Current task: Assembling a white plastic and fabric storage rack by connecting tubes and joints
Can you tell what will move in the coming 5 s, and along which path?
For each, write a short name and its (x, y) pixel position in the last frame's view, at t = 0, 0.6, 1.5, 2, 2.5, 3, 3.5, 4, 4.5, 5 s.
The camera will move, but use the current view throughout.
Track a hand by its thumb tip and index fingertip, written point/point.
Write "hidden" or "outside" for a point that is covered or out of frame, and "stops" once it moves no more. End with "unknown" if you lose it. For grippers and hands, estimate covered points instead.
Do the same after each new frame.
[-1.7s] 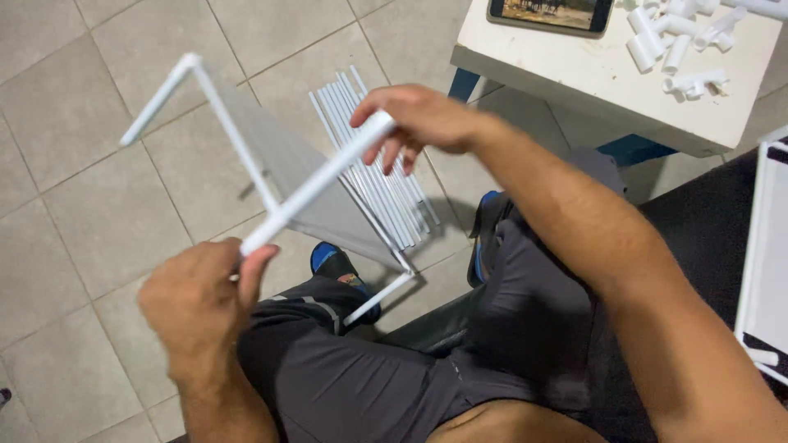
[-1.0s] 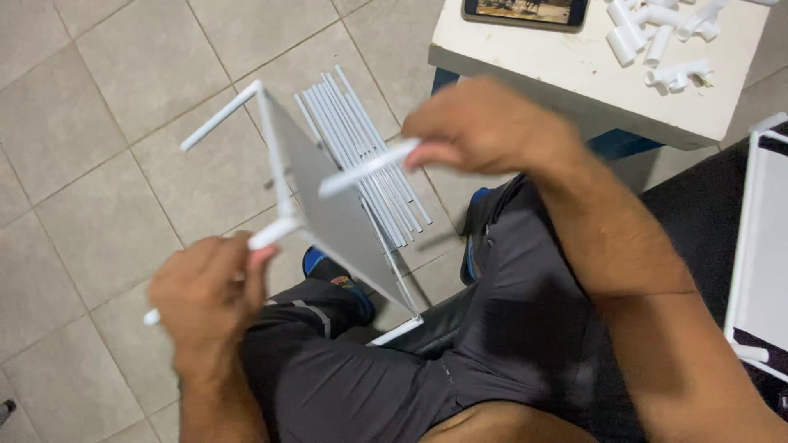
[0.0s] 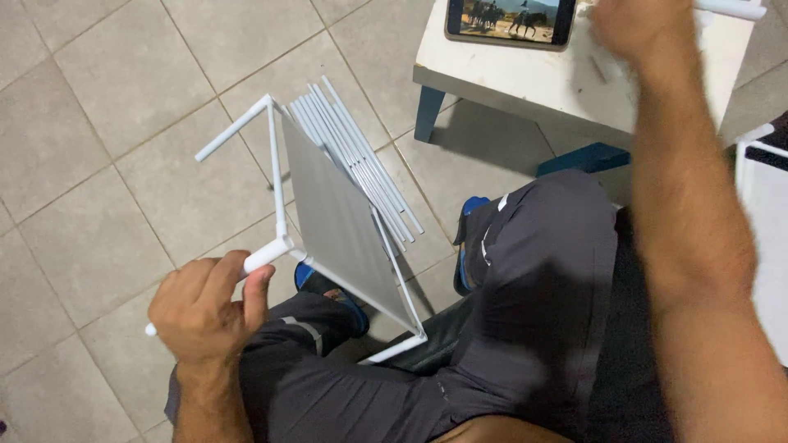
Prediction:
white-framed fabric shelf panel: (339, 221) (334, 191) (346, 192) (316, 206) (327, 212) (285, 228) (280, 220) (266, 210) (188, 195) (214, 193)
short white tube: (203, 293) (256, 311) (229, 278) (370, 303) (292, 280) (428, 69) hidden hidden hidden hidden
short white tube: (389, 352) (363, 351) (343, 367) (357, 368) (377, 370) (365, 369) (376, 357) (383, 348) (392, 218) (397, 232)
short white tube: hidden (312, 230) (311, 228) (290, 246) hidden hidden hidden hidden hidden (206, 100)
short white tube: (229, 133) (226, 122) (236, 98) (193, 132) (242, 118) (169, 149) (180, 145) (174, 149) (188, 247) (226, 241)
white plastic corner connector: hidden hidden hidden hidden (408, 210) (366, 207) (374, 190) (370, 175) (296, 89) (210, 116)
left hand: (265, 263)/(248, 265) (320, 287)/(308, 270) (262, 264)/(253, 288) (384, 305)/(375, 302) (309, 266)/(306, 258) (243, 262)/(240, 255) (231, 251)/(228, 244) (192, 248)/(182, 239) (67, 283)/(54, 273) (313, 332)/(288, 263)
right hand: outside/(573, 6) (317, 305)/(334, 269) (328, 302)/(340, 272) (313, 306)/(312, 280) (294, 322)/(265, 271) (496, 57)/(516, 71) unknown

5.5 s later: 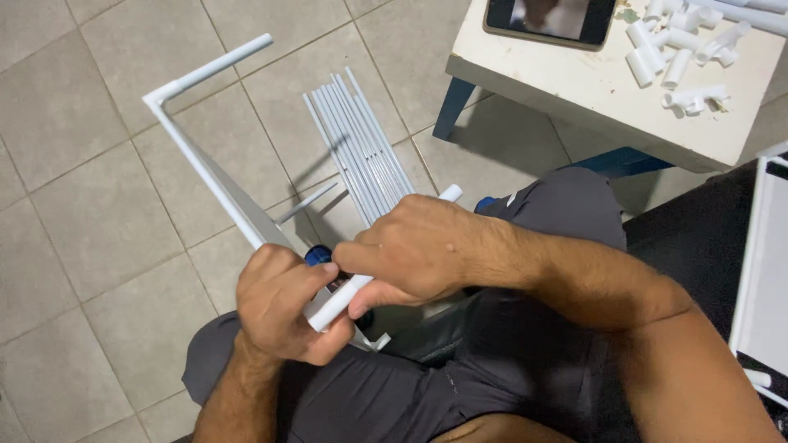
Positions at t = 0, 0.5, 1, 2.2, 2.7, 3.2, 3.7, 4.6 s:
white-framed fabric shelf panel: (240, 209) (236, 225) (232, 214) (414, 226) (341, 240) (293, 249) (300, 252) (334, 210)
short white tube: (400, 240) (403, 247) (409, 248) (499, 309) (449, 292) (578, 119) (588, 72) (585, 69)
short white tube: (222, 63) (205, 72) (185, 27) (462, 133) (400, 110) (331, 84) (252, 54) (302, 34)
short white tube: (308, 201) (309, 218) (311, 179) hidden hidden (387, 174) (368, 196) (346, 116)
white plastic corner connector: (159, 97) (138, 112) (112, 77) hidden hidden hidden (191, 98) (229, 103)
left hand: (343, 301)/(328, 271) (347, 299)/(339, 291) (352, 313)/(333, 303) unknown
right hand: (355, 315)/(363, 266) (357, 314)/(361, 264) (370, 297)/(368, 257) (476, 321)/(477, 281) (425, 319)/(432, 279) (567, 135)/(573, 114) (595, 67)/(602, 66) (331, 270)/(352, 260)

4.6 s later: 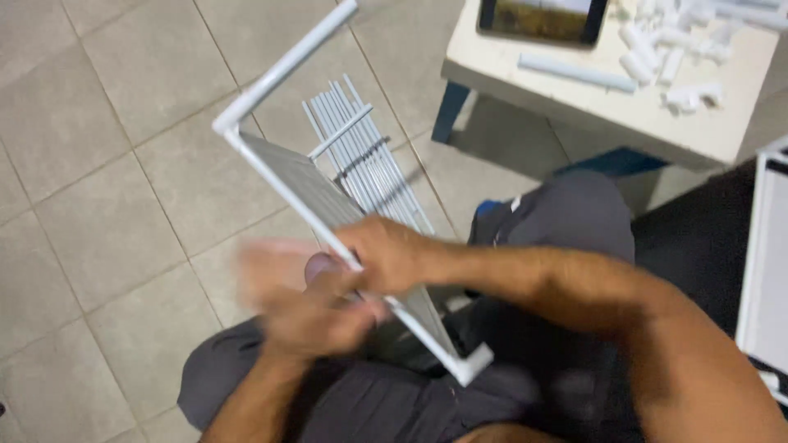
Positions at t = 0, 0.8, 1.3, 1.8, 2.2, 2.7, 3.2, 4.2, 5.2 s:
white-framed fabric shelf panel: (332, 221) (285, 198) (267, 182) (262, 208) (277, 197) (249, 193) (236, 219) (276, 205) (283, 209)
short white tube: (299, 52) (407, 254) (412, 265) (371, 254) (436, 313) (429, 311) (472, 280) (572, 98) (578, 100)
short white tube: (343, 129) (281, 45) (287, 33) (260, 53) (305, 31) (249, 27) (176, 23) (276, 29) (292, 37)
white plastic corner connector: (229, 119) (316, 306) (330, 307) (292, 300) (365, 328) (378, 304) (272, 327) (331, 328) (342, 335)
left hand: (369, 316)/(310, 281) (327, 301)/(317, 300) (333, 291)/(320, 301) (299, 285)/(295, 300) (369, 332)/(338, 328) (382, 312)/(354, 311) (289, 321)/(280, 326) (324, 316)/(318, 324) (335, 323)/(327, 330)
right hand: (329, 281)/(351, 271) (364, 376)/(367, 372) (380, 304)/(410, 284) (348, 284)/(380, 237) (415, 308)/(443, 314) (427, 306)/(436, 260) (496, 198)/(507, 209) (588, 106)/(605, 79) (565, 109)/(592, 64)

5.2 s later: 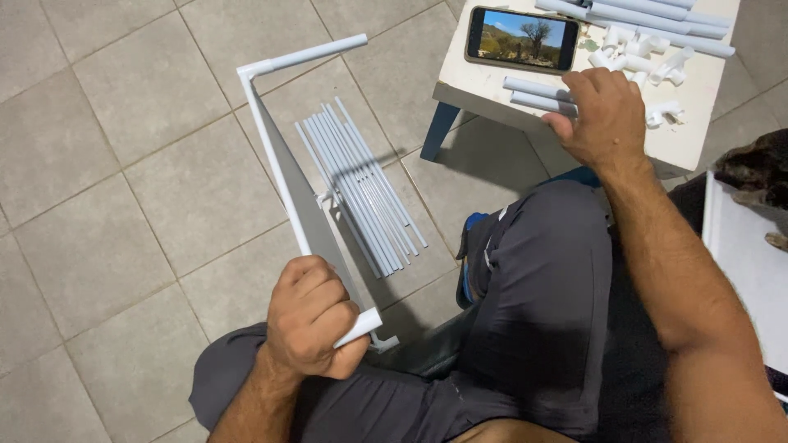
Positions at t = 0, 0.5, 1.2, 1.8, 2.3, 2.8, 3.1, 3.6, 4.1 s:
white-framed fabric shelf panel: (302, 209) (307, 216) (373, 226) (317, 209) (213, 190) (203, 203) (219, 196) (222, 196) (238, 197)
short white tube: (314, 53) (320, 59) (404, 73) (396, 89) (363, 219) (350, 210) (384, 228) (393, 232) (400, 233)
white plastic corner connector: (359, 326) (362, 326) (470, 391) (413, 328) (366, 276) (372, 264) (373, 280) (372, 284) (378, 289)
left hand: (354, 315)/(345, 323) (354, 313)/(343, 327) (467, 380)/(443, 389) (456, 415)/(459, 385) (309, 270)/(303, 271) (305, 268)/(297, 271) (338, 282)/(323, 277) (338, 287)/(326, 287) (341, 283)/(332, 286)
right hand: (546, 120)/(568, 79) (501, 87)/(532, 11) (378, 115)/(381, 71) (379, 111)/(406, 109) (436, 135)/(435, 76) (569, 55)/(547, 29) (556, 51)/(534, 24) (587, 58)/(568, 18) (593, 56)/(579, 24)

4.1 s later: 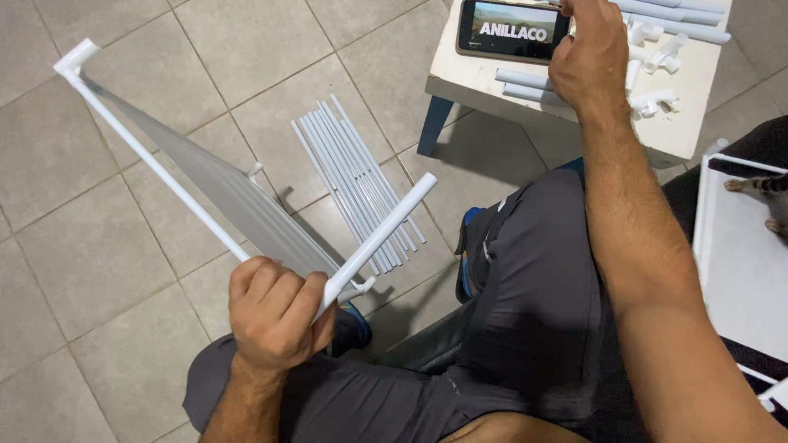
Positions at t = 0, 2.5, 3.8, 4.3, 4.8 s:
white-framed fabric shelf panel: (222, 197) (296, 192) (268, 155) (321, 150) (285, 157)
short white tube: (387, 229) (388, 206) (437, 273) (459, 322) (441, 297)
white plastic corner connector: (366, 285) (418, 279) hidden hidden hidden
left hand: (328, 281)/(320, 283) (345, 242)/(339, 246) (381, 306)/(374, 292) (415, 334)/(413, 318) (392, 307)/(388, 304)
right hand: (582, 47)/(566, 15) (766, 184)/(773, 182) (428, 295)/(449, 252) (462, 345)/(481, 330) (431, 321)/(456, 288)

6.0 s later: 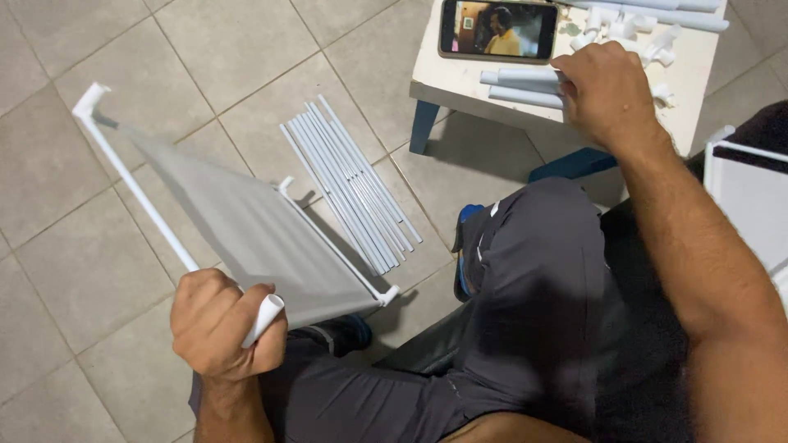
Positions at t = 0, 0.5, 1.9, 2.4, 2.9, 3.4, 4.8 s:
white-framed fabric shelf panel: (234, 228) (241, 224) (244, 227) (241, 226) (267, 217) (209, 306) (183, 323)
white plastic corner connector: (388, 295) (391, 297) (387, 299) (389, 295) (433, 229) (392, 217) (398, 259)
left hand: (259, 297)/(271, 295) (262, 296)/(275, 296) (268, 297)/(279, 296) (267, 294)/(279, 293) (368, 302)/(329, 255) outside (315, 287)/(311, 270)
right hand: (567, 89)/(558, 69) (541, 112)/(554, 79) (508, 106)/(539, 6) (516, 107)/(553, 2) (348, 291)/(342, 257) (370, 235)/(385, 218) (388, 287)/(388, 221)

